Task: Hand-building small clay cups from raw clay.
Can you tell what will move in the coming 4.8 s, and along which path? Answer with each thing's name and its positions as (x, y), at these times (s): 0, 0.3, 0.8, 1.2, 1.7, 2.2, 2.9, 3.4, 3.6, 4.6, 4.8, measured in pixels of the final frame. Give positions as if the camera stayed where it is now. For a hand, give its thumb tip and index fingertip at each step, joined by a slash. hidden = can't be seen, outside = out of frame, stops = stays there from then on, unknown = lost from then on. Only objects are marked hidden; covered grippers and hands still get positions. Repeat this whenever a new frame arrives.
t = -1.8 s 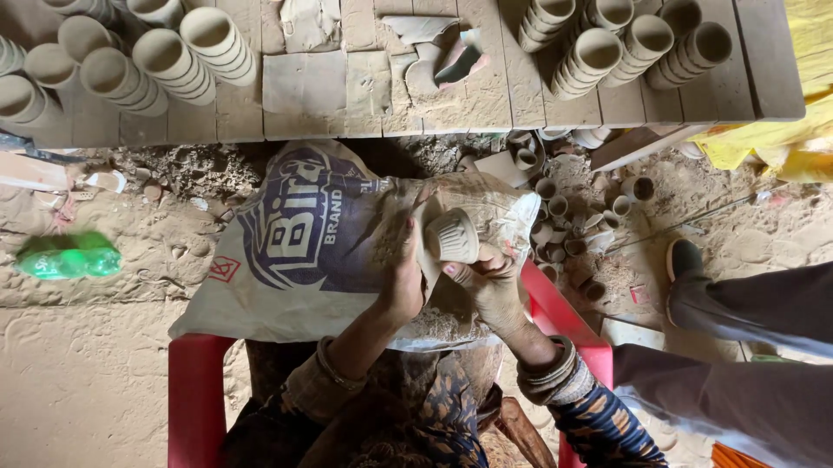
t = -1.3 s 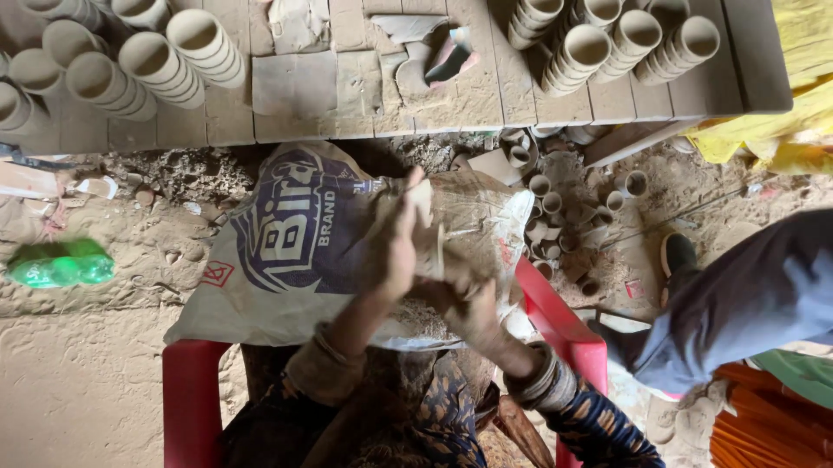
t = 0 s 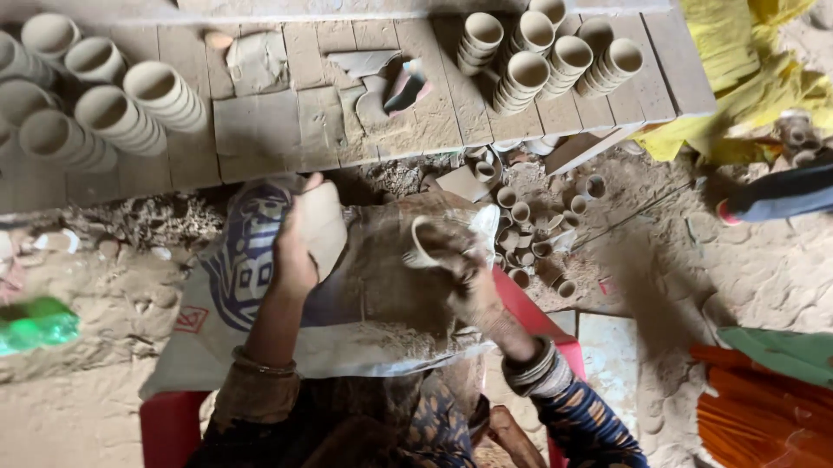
ribbed clay cup: (436, 242) (459, 182) (464, 6) outside (486, 24) (474, 18) outside stops
sandpaper piece: (320, 227) (306, 227) (302, 229) (300, 229) (302, 235) (305, 236) (310, 235) (314, 233) (314, 235) (301, 241) (301, 243)
stack of clay cups: (478, 44) (478, 44) (478, 44) (478, 44) (479, 44) (470, 38) (489, 8) stops
stack of clay cups: (521, 82) (521, 82) (521, 82) (521, 82) (521, 82) (521, 82) (521, 82) (521, 82) (516, 76) (653, 100) (654, 83)
left hand: (290, 201)/(316, 175) (269, 200)/(301, 183) (272, 203)/(305, 187) (268, 203)/(304, 189) (276, 207)/(310, 195) (280, 207)/(313, 197) (281, 205)/(317, 199) (288, 205)/(320, 195) (288, 206)/(319, 199) (271, 209)/(302, 206) (276, 208)/(304, 211)
right hand: (442, 275)/(426, 257) (465, 205)/(457, 192) (466, 34)/(464, 29) (469, 30)/(480, 6) (474, 33)/(487, 75) (476, 22)/(482, 52) outside/(477, 15) (511, 86)/(550, 102) (524, 68)/(526, 83) (658, 103)/(661, 109) (659, 86)/(652, 84)

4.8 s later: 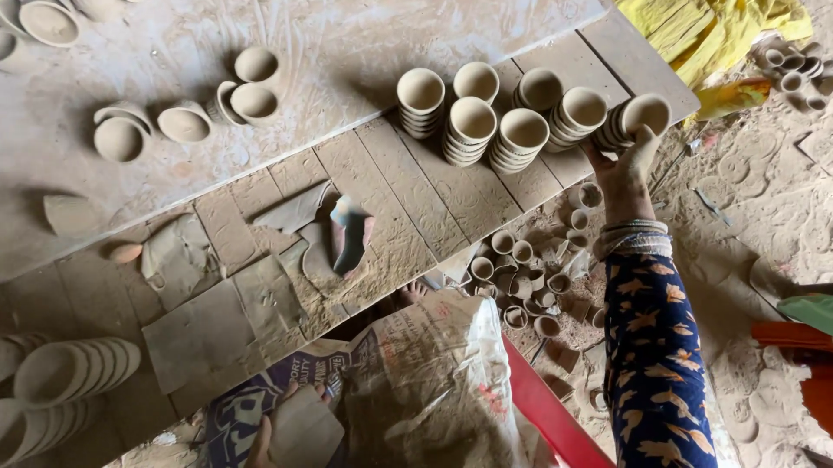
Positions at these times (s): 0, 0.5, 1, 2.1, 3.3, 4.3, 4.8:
sandpaper piece: (305, 429) (308, 416) (311, 411) (295, 421) (305, 424) outside (387, 416)
stack of clay cups: (633, 124) (620, 92) (598, 86) stops
ribbed clay cup: hidden hidden hidden hidden (286, 227) (423, 450) (425, 447)
left hand: (263, 408)/(295, 383) (270, 396)/(300, 376) (274, 388)/(302, 370) (247, 409)/(278, 376) (267, 409)/(291, 378) outside/(381, 429) (393, 451)/(372, 398)
right hand: (640, 125)/(628, 117) (647, 85)/(620, 95) (604, 129)/(648, 72) (667, 129)/(671, 133) (329, 206)/(321, 217) outside/(442, 446) outside

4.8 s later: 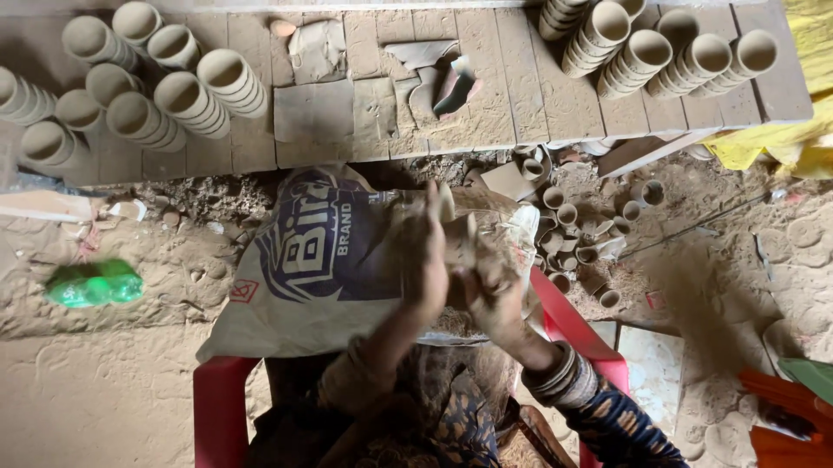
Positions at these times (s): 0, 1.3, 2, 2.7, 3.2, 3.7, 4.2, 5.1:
sandpaper piece: (444, 208) (385, 236) hidden hidden hidden hidden hidden (215, 93)
ribbed clay cup: (462, 243) (491, 221) (492, 231) (492, 213) (497, 212) (492, 210) (493, 203) (501, 213)
white printed Bird Brand sack: (367, 263) (367, 263) (370, 260) (365, 284) (371, 281) (370, 281) (357, 301) (343, 314)
left hand: (439, 230)/(435, 196) (383, 257)/(381, 217) (432, 346)/(430, 316) (430, 423)/(420, 407) (318, 363)/(323, 338) (323, 366)/(315, 346) (329, 428)/(347, 397) (259, 127)/(281, 130)
right hand: (465, 271)/(456, 264) (514, 223)/(503, 208) (521, 221)/(500, 209) (522, 207)/(501, 196) (528, 204)/(507, 192) (522, 202)/(503, 192) (525, 201)/(509, 187) (530, 203)/(515, 188)

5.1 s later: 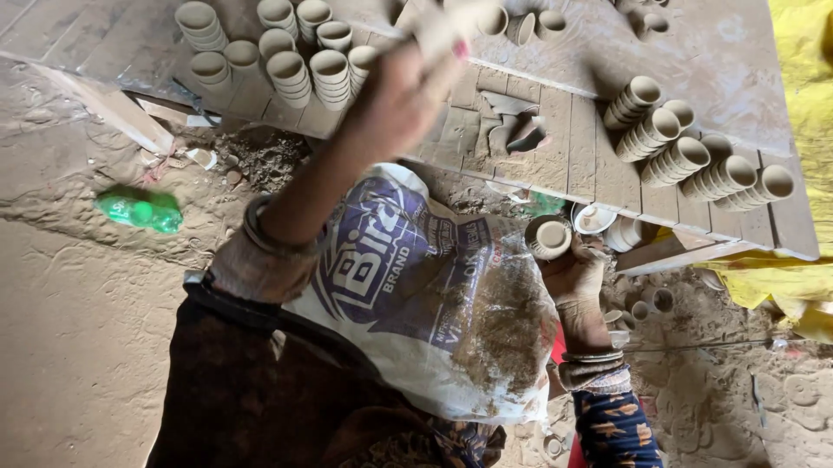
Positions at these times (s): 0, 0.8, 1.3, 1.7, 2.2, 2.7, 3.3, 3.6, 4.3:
sandpaper piece: (442, 32) (506, 261) (512, 256) (512, 273) (505, 226) (515, 246) (489, 212) (468, 213) (486, 232)
ribbed clay cup: (549, 237) (530, 232) (537, 230) (529, 243) (523, 238) (528, 241) (500, 243) (511, 238) (506, 248)
left hand: (459, 64)/(462, 76) (511, 268)/(525, 239) (517, 250)/(522, 225) (519, 268)/(527, 246) (513, 232)/(517, 215) (519, 251)/(529, 227) (480, 248)/(479, 220) (453, 206)/(467, 191) (490, 225)/(483, 191)
right hand: (578, 233)/(567, 220) (548, 241)/(539, 226) (548, 246)/(541, 247) (539, 255)/(537, 252) (540, 246)/(538, 243) (531, 249)/(527, 233) (505, 265)/(505, 255) (528, 257)/(525, 238) (506, 273)/(505, 272)

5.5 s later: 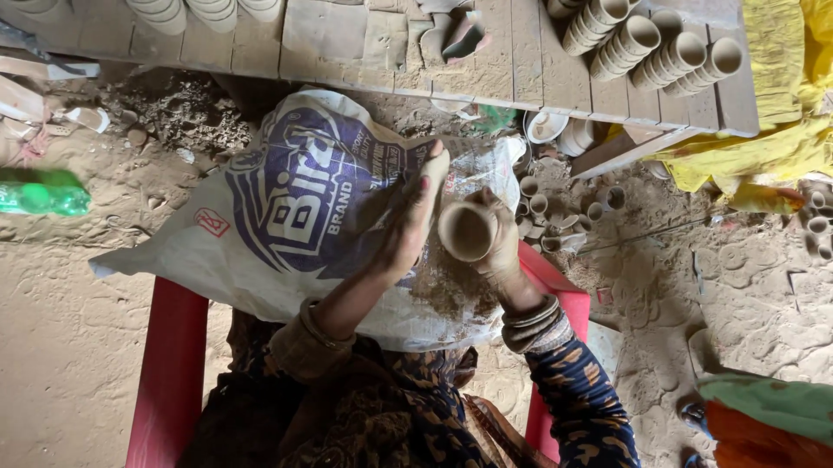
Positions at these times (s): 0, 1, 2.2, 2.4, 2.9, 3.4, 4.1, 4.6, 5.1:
sandpaper piece: (435, 175) (439, 216) hidden hidden hidden (435, 259) hidden hidden (420, 271)
ribbed clay cup: (469, 230) (486, 230) hidden hidden hidden (450, 228) (456, 238) (450, 240) (443, 243)
left hand: (429, 192)/(442, 151) (449, 208)/(441, 159) (485, 249)/(498, 218) (480, 298)/(502, 273) (478, 286)/(501, 264) (445, 190)/(466, 189) (445, 212)/(462, 204) (471, 295)/(491, 261) (444, 211)/(466, 206)
right hand: (494, 196)/(470, 201) (507, 187)/(469, 202) (457, 230)/(460, 225) (459, 218)/(459, 218) (458, 228)/(454, 211) (455, 214)/(455, 206) (452, 227)/(453, 215) (442, 252)/(451, 225) (440, 247)/(444, 215)

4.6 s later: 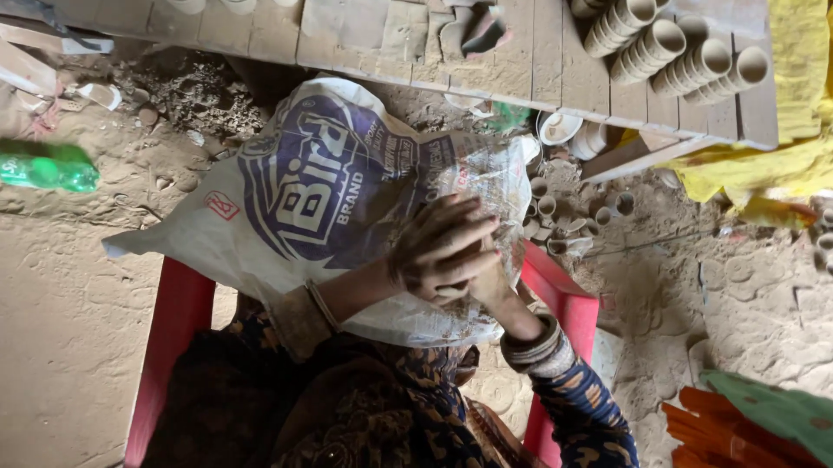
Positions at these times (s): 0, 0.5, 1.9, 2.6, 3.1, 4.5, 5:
sandpaper piece: hidden (424, 267) (433, 196) (430, 212) (484, 257) (437, 203) (483, 247)
ribbed clay cup: (455, 238) (447, 240) (486, 245) (495, 240) (502, 234) (489, 243) (497, 234)
left hand: (474, 292)/(496, 259) (450, 208)/(473, 205) (441, 202)/(456, 177) (480, 270)/(500, 256) (491, 278)/(504, 261) (474, 251)/(480, 245) (482, 254)/(485, 257)
right hand: (446, 250)/(456, 223) (445, 244)/(450, 212) (504, 221)/(470, 216) (511, 216)/(481, 216) (520, 228)/(501, 212) (461, 241)/(470, 234) (479, 241)/(504, 223)

